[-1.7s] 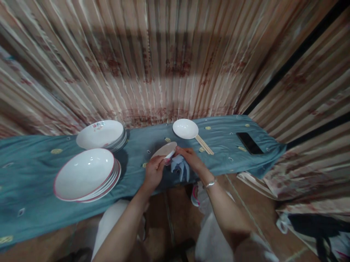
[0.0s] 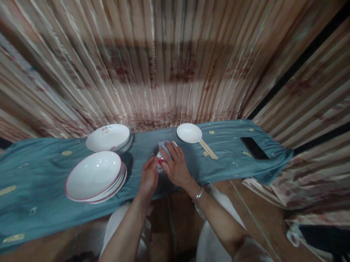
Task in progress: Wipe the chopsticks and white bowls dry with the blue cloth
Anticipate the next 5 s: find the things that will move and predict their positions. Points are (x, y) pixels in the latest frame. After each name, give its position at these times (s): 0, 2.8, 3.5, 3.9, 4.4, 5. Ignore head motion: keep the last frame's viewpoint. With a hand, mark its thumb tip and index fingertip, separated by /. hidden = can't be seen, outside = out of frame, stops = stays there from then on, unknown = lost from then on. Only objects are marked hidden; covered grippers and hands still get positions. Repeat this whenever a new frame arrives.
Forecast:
small white bowl with red flowers: (162, 159) (167, 162) (161, 155) (156, 153) (155, 152) (164, 153)
blue cloth: (166, 148) (175, 158) (175, 162) (168, 161) (162, 157) (176, 164)
left hand: (159, 158)/(159, 158) (162, 158)/(161, 158) (150, 154)/(156, 149) (147, 154)/(154, 147) (150, 154)/(152, 149) (157, 155)/(156, 156)
right hand: (163, 163)/(159, 149) (174, 153)/(169, 142) (180, 150)/(177, 141) (163, 164)/(174, 148) (160, 168)/(160, 151) (178, 147)/(173, 143)

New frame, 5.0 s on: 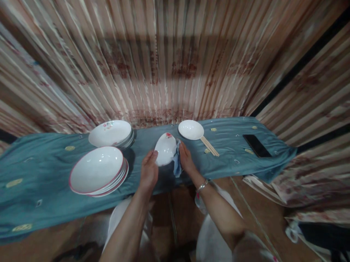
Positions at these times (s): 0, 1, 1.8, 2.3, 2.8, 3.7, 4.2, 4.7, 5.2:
small white bowl with red flowers: (166, 149) (152, 146) (167, 155) (160, 149) (153, 148) (154, 144) (166, 158) (160, 151) (149, 152)
blue cloth: (177, 160) (157, 159) (178, 158) (172, 162) (162, 164) (152, 157) (174, 151) (181, 147) (158, 149)
left hand: (158, 150)/(158, 152) (145, 148)/(148, 144) (161, 154)/(161, 156) (147, 148)/(154, 142) (141, 149)/(148, 141) (147, 152)/(151, 152) (160, 153)/(167, 156) (147, 150)/(154, 144) (139, 152)/(147, 144)
right hand: (180, 144)/(175, 139) (162, 170)/(158, 155) (178, 142)/(174, 135) (178, 142)/(172, 139) (167, 154)/(172, 142) (157, 170)/(148, 157) (174, 145)/(169, 137) (183, 136)/(178, 136) (161, 157)/(154, 145)

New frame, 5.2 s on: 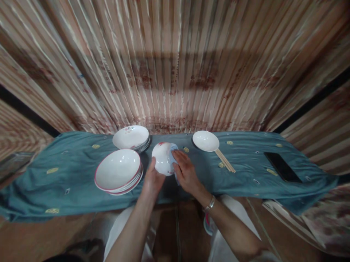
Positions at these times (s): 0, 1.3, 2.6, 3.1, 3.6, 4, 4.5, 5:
small white bowl with red flowers: (164, 158) (173, 155) (170, 150) (179, 148) (184, 161) (186, 155) (182, 152) (178, 152)
blue cloth: (173, 156) (178, 155) (177, 159) (173, 157) (192, 164) (197, 164) (190, 166) (185, 182)
left hand: (155, 156)/(162, 150) (166, 152)/(173, 148) (164, 150)/(168, 145) (172, 153)/(172, 155) (182, 159)/(183, 160) (176, 154)/(179, 152) (176, 152)/(179, 150) (174, 152)/(175, 152)
right hand: (175, 164)/(170, 152) (186, 166)/(181, 153) (180, 175)/(179, 160) (176, 173)/(170, 162) (192, 152)/(189, 143) (199, 148)/(192, 147) (187, 156)/(185, 156) (180, 167)/(181, 171)

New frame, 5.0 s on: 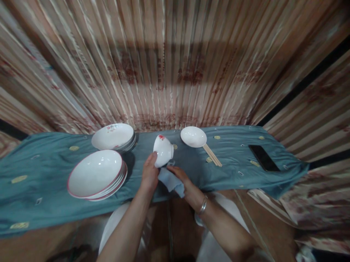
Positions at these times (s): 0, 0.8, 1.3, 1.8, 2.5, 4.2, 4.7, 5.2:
small white bowl with red flowers: (163, 151) (169, 150) (171, 156) (163, 152) (157, 150) (160, 148) (165, 152) (170, 156)
blue cloth: (171, 181) (167, 156) (183, 159) (176, 161) (165, 164) (158, 166) (166, 154) (179, 159)
left hand: (158, 152)/(160, 151) (162, 154)/(165, 154) (162, 154)/(166, 154) (152, 150)/(161, 145) (148, 148)/(158, 145) (151, 151)/(157, 154) unknown
right hand: (166, 166)/(167, 170) (167, 169)/(164, 167) (184, 150)/(181, 147) unknown

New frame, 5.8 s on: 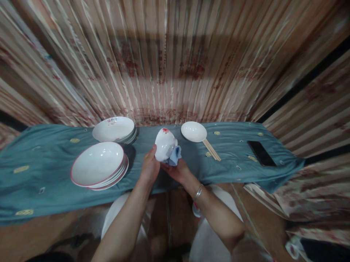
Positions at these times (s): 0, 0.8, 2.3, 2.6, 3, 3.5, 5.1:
small white bowl with red flowers: (165, 144) (167, 143) (164, 146) (167, 145) (172, 143) (189, 133) (193, 130)
blue cloth: (174, 156) (167, 167) (177, 151) (176, 157) (178, 164) (193, 155) (201, 150)
left hand: (157, 143)/(163, 145) (162, 146)/(163, 152) (154, 143)/(163, 140) (158, 143)/(164, 141) (167, 145)/(168, 145) (196, 146)/(198, 142) (194, 141)/(197, 136)
right hand: (172, 151)/(166, 153) (167, 161)/(170, 169) (177, 158)/(172, 145) (183, 154)/(178, 148) (180, 157)/(177, 160) (195, 148)/(192, 151) (204, 143)/(200, 144)

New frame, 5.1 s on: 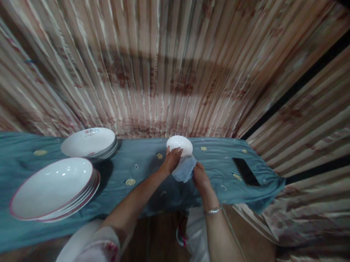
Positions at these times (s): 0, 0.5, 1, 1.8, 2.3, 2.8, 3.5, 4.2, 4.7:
blue cloth: (184, 169) (146, 175) (102, 182) (106, 188) (160, 170) (151, 178) (143, 197) (152, 188) (145, 197)
large white bowl with red rim: (53, 188) (53, 188) (56, 188) (49, 188) (143, 178) (141, 182) (159, 190) (148, 185) (152, 185)
left hand: (179, 157)/(184, 152) (106, 192)/(99, 172) (36, 211)/(26, 198) (20, 224)/(0, 192) (130, 181)/(125, 166) (129, 178)/(133, 167) (138, 178)/(147, 173) (134, 179)/(139, 169) (134, 177)/(141, 169)

